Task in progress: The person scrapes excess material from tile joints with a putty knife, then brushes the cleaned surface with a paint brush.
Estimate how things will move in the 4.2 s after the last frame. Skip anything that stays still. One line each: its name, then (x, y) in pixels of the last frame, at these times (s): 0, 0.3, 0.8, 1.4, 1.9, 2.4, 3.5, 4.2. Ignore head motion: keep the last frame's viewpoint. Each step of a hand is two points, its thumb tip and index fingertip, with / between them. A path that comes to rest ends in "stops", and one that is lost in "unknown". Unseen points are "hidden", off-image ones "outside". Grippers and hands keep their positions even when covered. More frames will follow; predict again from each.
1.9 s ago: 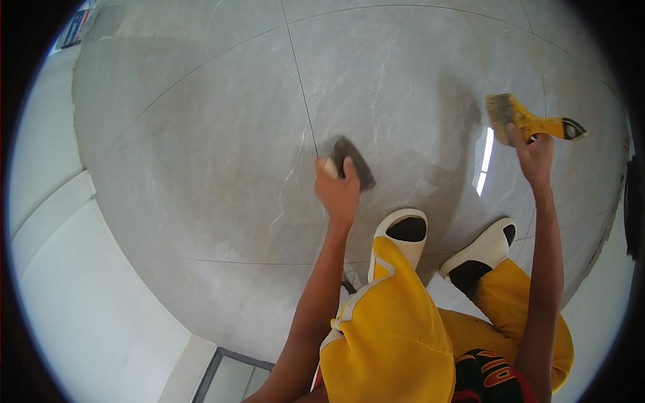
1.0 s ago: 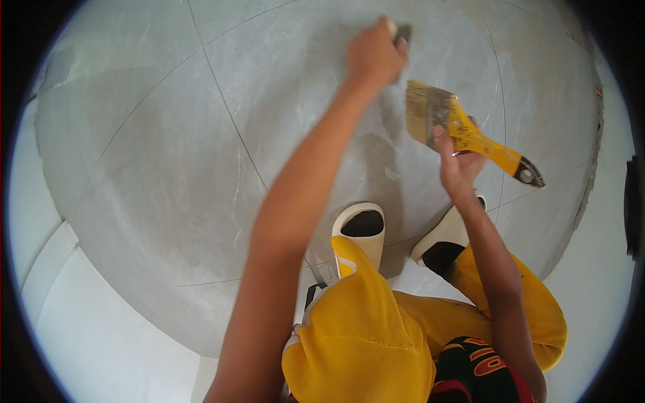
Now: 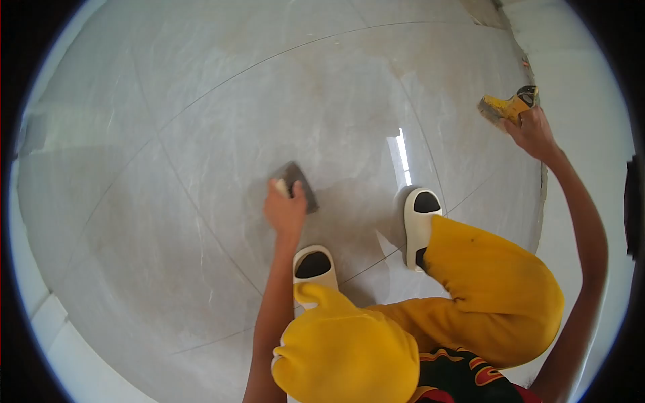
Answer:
wide putty knife with pale handle: (294, 187) (369, 122) (352, 175) (384, 7) (267, 124) (316, 95) (381, 78) (399, 92)
yellow-handled paint brush: (507, 107) (473, 144) (477, 23) (403, 125) (476, 23) (486, 72) hidden (454, 43)
left hand: (300, 184)/(285, 184) (371, 117)/(359, 112) (357, 193)/(367, 174) (391, 5)/(380, 6) (270, 107)/(261, 117) (319, 86)/(303, 85) (385, 72)/(373, 75) (400, 85)/(392, 94)
right hand: (505, 120)/(518, 123) (446, 170)/(448, 156) (435, 31)/(440, 28) (402, 140)/(398, 135) (446, 25)/(451, 26) (468, 87)/(467, 89) (458, 47)/(462, 47) (406, 53)/(407, 34)

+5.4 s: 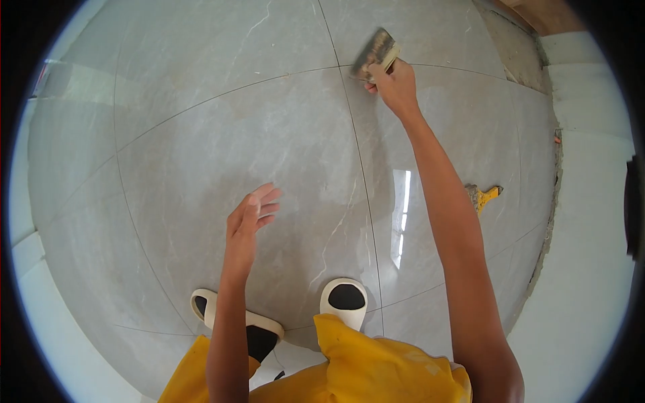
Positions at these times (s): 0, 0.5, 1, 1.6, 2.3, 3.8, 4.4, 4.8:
wide putty knife with pale handle: (376, 55) (365, 58) (389, 217) (320, 230) hidden (129, 152) (431, 321) (457, 323)
yellow-handled paint brush: (481, 197) (481, 197) (481, 197) (489, 213) hidden (500, 309) (475, 352) (475, 352)
left hand: (253, 196)/(270, 188) (237, 213)/(252, 206) (325, 249)/(313, 220) (319, 226)/(325, 201) unknown
right hand: (374, 60)/(373, 72) (361, 74)/(378, 83) (386, 235)/(393, 236) (474, 204)/(471, 211) unknown

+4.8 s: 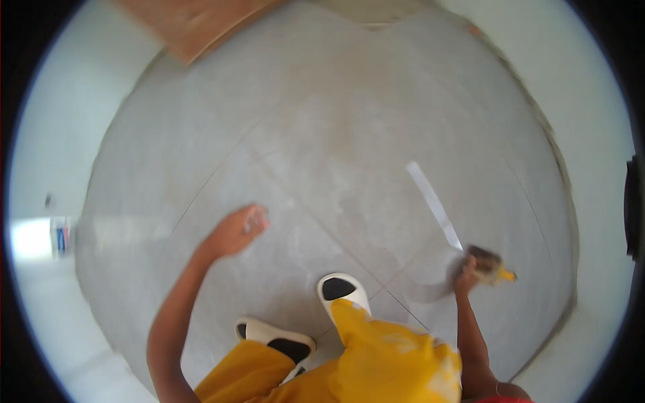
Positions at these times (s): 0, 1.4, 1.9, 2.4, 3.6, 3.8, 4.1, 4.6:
wide putty knife with pale handle: (482, 260) (519, 168) (514, 153) (523, 151) (488, 228) (480, 223) (485, 226) (436, 275)
left hand: (267, 224)/(265, 214) (210, 380)/(204, 371) (157, 331)/(146, 319) (170, 303)/(168, 292) (168, 301)/(170, 293) (168, 302)/(170, 293) (169, 302)/(169, 293) (262, 310)/(261, 291)
right hand: (469, 258)/(467, 254) (518, 170)/(515, 175) (511, 158)/(509, 164) (514, 152)/(514, 156) (473, 232)/(473, 230) (467, 228)/(466, 229) (470, 231)/(465, 235) (424, 280)/(421, 283)

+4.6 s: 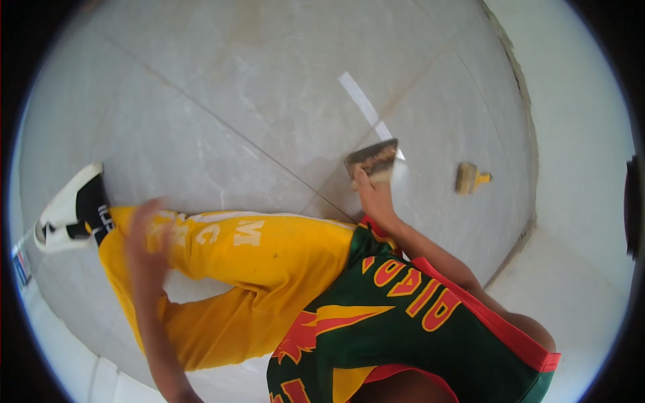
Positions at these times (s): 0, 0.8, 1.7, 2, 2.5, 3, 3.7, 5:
wide putty knife with pale handle: (373, 161) (153, 169) (146, 187) (138, 190) (98, 181) (56, 242) (87, 338) (199, 196)
yellow-handled paint brush: (472, 178) (475, 175) (393, 154) (417, 133) (472, 110) outside (481, 25) (489, 132)
left hand: (167, 230)/(161, 205) (153, 164)/(150, 138) (148, 185)/(138, 155) (149, 193)/(133, 162) (101, 183)/(89, 151) (46, 251)/(43, 207) (73, 324)/(76, 325) (186, 192)/(193, 152)
right hand: (360, 168)/(356, 173) (477, 170)/(473, 177) (389, 149)/(388, 134) (411, 134)/(409, 119) (451, 104)/(458, 97) (395, 2)/(404, 4) (463, 23)/(472, 32) (487, 128)/(488, 131)

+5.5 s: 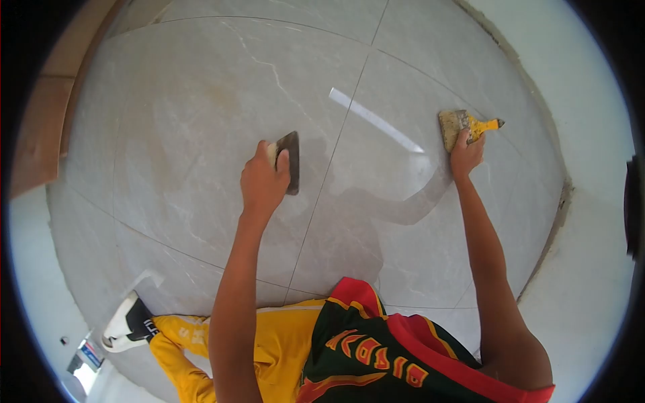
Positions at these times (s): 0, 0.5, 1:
wide putty knife with pale handle: (286, 161) (326, 133) (328, 169)
left hand: (284, 152)/(271, 154) (328, 122)/(315, 119) (324, 176)/(316, 162)

